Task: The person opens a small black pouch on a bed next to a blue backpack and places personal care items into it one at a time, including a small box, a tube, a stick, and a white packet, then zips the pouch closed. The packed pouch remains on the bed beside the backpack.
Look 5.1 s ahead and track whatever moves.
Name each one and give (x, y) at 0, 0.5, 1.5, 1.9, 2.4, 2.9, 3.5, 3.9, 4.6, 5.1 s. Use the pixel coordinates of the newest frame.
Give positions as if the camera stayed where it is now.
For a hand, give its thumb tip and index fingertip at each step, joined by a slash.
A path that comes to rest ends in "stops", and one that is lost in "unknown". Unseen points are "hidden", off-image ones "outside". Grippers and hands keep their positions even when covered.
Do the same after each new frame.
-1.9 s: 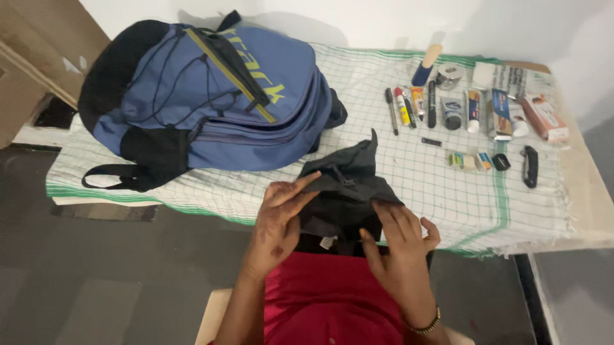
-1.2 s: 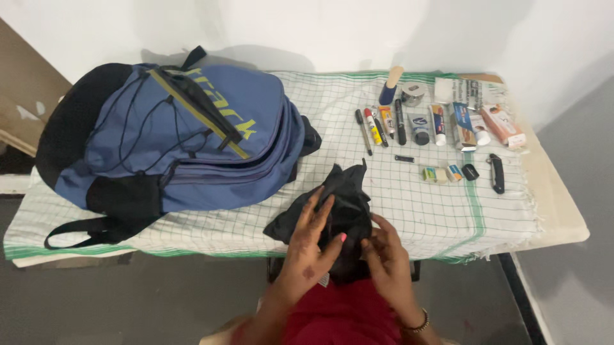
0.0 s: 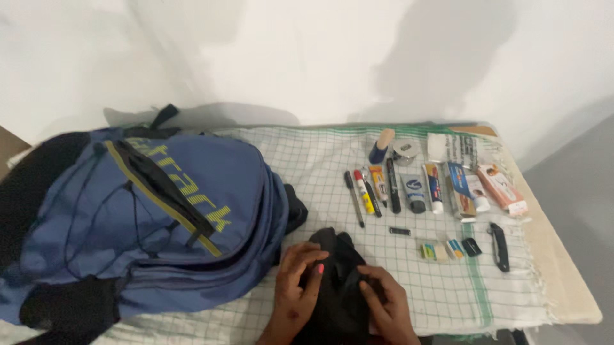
small black fabric pouch: (338, 286) (335, 288) (334, 287) (340, 276) (346, 286) (347, 290) (336, 292) (357, 295) (339, 288) (358, 290)
left hand: (322, 265)/(325, 252) (327, 302)/(309, 280) (324, 294)/(316, 273) (292, 279)/(289, 267) (290, 286)/(305, 273) (308, 297)/(310, 295) (275, 286)/(285, 276) (308, 305)/(324, 290) (311, 299)/(301, 273) (348, 299)/(346, 288)
right hand: (362, 285)/(360, 271) (364, 285)/(367, 265) (352, 302)/(352, 270) (387, 281)/(388, 258) (399, 289)/(404, 264) (384, 284)/(377, 271) (394, 280)/(376, 267) (410, 289)/(390, 264) (389, 303)/(369, 262) (392, 280)/(367, 255)

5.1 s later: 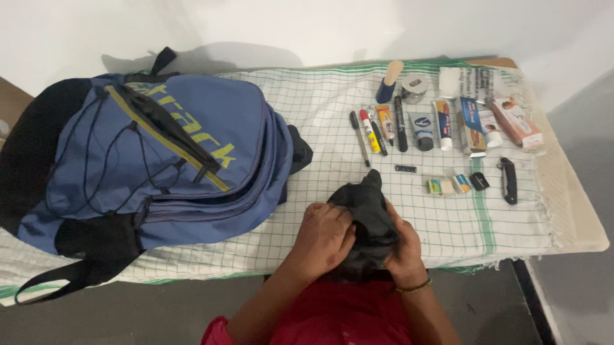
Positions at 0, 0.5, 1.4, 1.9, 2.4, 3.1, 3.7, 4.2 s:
small black fabric pouch: (365, 225) (342, 203) (340, 194) (340, 195) (341, 190) (346, 201) (349, 205) (351, 201)
left hand: (354, 231)/(352, 222) (315, 228)/(322, 192) (331, 230)/(323, 209) (332, 234)/(320, 189) (327, 215)/(323, 192) (325, 164)/(340, 145) (338, 165)/(341, 152) (337, 166)/(335, 157)
right hand: (398, 215)/(374, 194) (378, 221)/(380, 199) (345, 219)/(346, 190) (346, 247)/(350, 174) (338, 235)/(339, 208) (350, 250)/(353, 240) (428, 145)/(434, 132) (401, 100)/(418, 75)

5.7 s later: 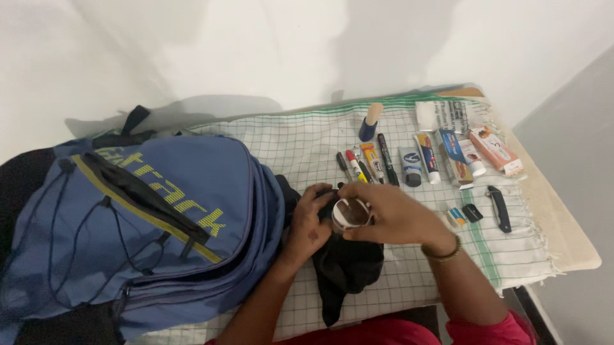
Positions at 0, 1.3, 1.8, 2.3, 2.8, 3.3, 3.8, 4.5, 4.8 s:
small black fabric pouch: (347, 261) (335, 239) (333, 232) (338, 231) (338, 230) (345, 211) (340, 217) (349, 211) (354, 241)
round silver tin: (351, 215) (327, 205) (326, 204) hidden hidden hidden hidden hidden hidden
left hand: (330, 217)/(335, 193) (316, 197)/(321, 176) (322, 206)/(304, 171) (322, 213)/(306, 174) (319, 213)/(328, 202) (328, 213)/(334, 202) (325, 207)/(328, 196) (337, 220)/(333, 204) (332, 216)/(331, 199)
right hand: (346, 236)/(341, 197) (332, 226)/(331, 217) (331, 225)/(329, 212) (336, 217)/(332, 205) (337, 226)/(332, 210) (331, 253)/(333, 250) (340, 269)/(351, 267) (345, 267)/(344, 264) (340, 234)/(338, 224)

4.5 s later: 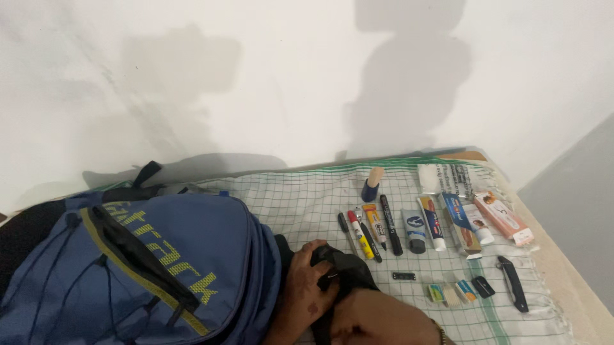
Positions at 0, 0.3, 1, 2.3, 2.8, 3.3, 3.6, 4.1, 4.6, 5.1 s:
small black fabric pouch: (347, 278) (350, 313) (357, 308) (365, 309) (353, 314) stops
small pink and white carton: (503, 218) (503, 218) (503, 218) (504, 200) (348, 211) (350, 216) (333, 219) (316, 234) (316, 237) (302, 235)
left hand: (338, 282)/(334, 264) (332, 278)/(332, 259) (327, 270)/(325, 241) (334, 250)/(328, 228) (312, 237)/(310, 213) (329, 245)/(320, 218) (330, 246)/(300, 213) (340, 257)/(296, 212) (318, 251)/(305, 221) (305, 241)/(299, 224)
right hand: (343, 340)/(344, 335) (339, 301)/(337, 289) (351, 268)/(348, 258) (500, 209)/(526, 190) (374, 213)/(371, 195) (371, 215)/(367, 200) (364, 225)/(359, 206) (352, 242)/(339, 235) (357, 240)/(352, 227) (477, 213)/(486, 208)

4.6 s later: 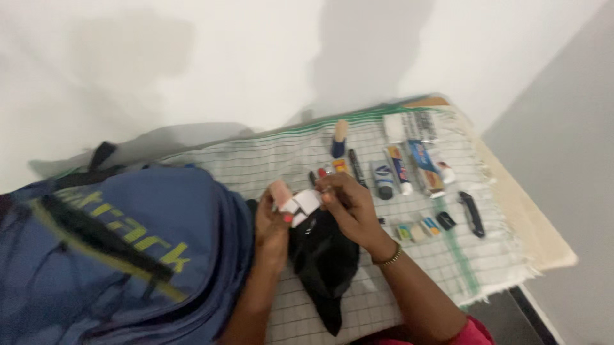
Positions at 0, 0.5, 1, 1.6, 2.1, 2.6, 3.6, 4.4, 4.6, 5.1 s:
small pink and white carton: (287, 198) (275, 199) (274, 197) (277, 193) (271, 191) (269, 191) (281, 195) (291, 197) (293, 198) (284, 196)
white cream tube: (444, 171) (444, 169) (445, 168) (304, 249) (303, 212) (310, 197) (318, 210) hidden hidden hidden
left hand: (290, 212)/(276, 185) (277, 203)/(271, 189) (274, 201)/(267, 186) (295, 197)/(263, 184) (285, 199)/(264, 181) (286, 195)/(266, 180) (311, 209)/(260, 179) (295, 199)/(273, 176) (297, 202)/(275, 177) (284, 197)/(267, 182)
right hand: (325, 195)/(319, 184) (440, 158)/(448, 152) (438, 165)/(459, 156) (318, 255)/(296, 229) (320, 220)/(306, 187) (323, 203)/(317, 186) (310, 221)/(312, 199) (317, 208)/(327, 179) (317, 209)/(325, 181) (317, 210)/(320, 184)

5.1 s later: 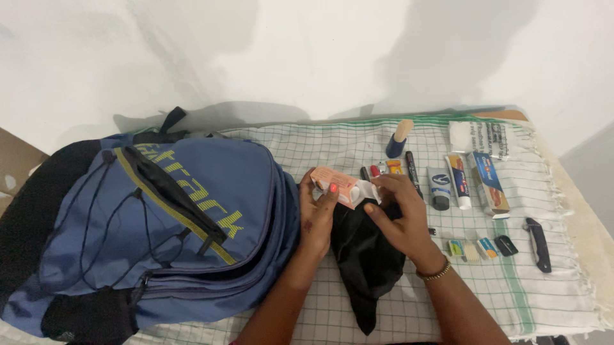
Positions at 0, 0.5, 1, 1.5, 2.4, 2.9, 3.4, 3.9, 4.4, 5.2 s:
small pink and white carton: (338, 186) (344, 184) (351, 187) (355, 190) (355, 193) (353, 192) (359, 191) (412, 241) (363, 231) (355, 253)
left hand: (334, 188)/(318, 170) (350, 196)/(321, 169) (354, 198)/(330, 173) (356, 202)/(336, 174) (358, 204)/(338, 175) (359, 202)/(338, 171) (359, 200)/(329, 166) (359, 224)/(369, 215) (338, 206)/(349, 193) (343, 212)/(357, 199)
right hand: (367, 207)/(376, 181) (376, 193)/(378, 179) (377, 200)/(381, 182) (380, 204)/(379, 190) (380, 208)/(380, 190) (381, 203)/(381, 191) (378, 203)/(375, 188) (432, 256)/(428, 244) (370, 254)/(377, 236) (358, 266)/(368, 255)

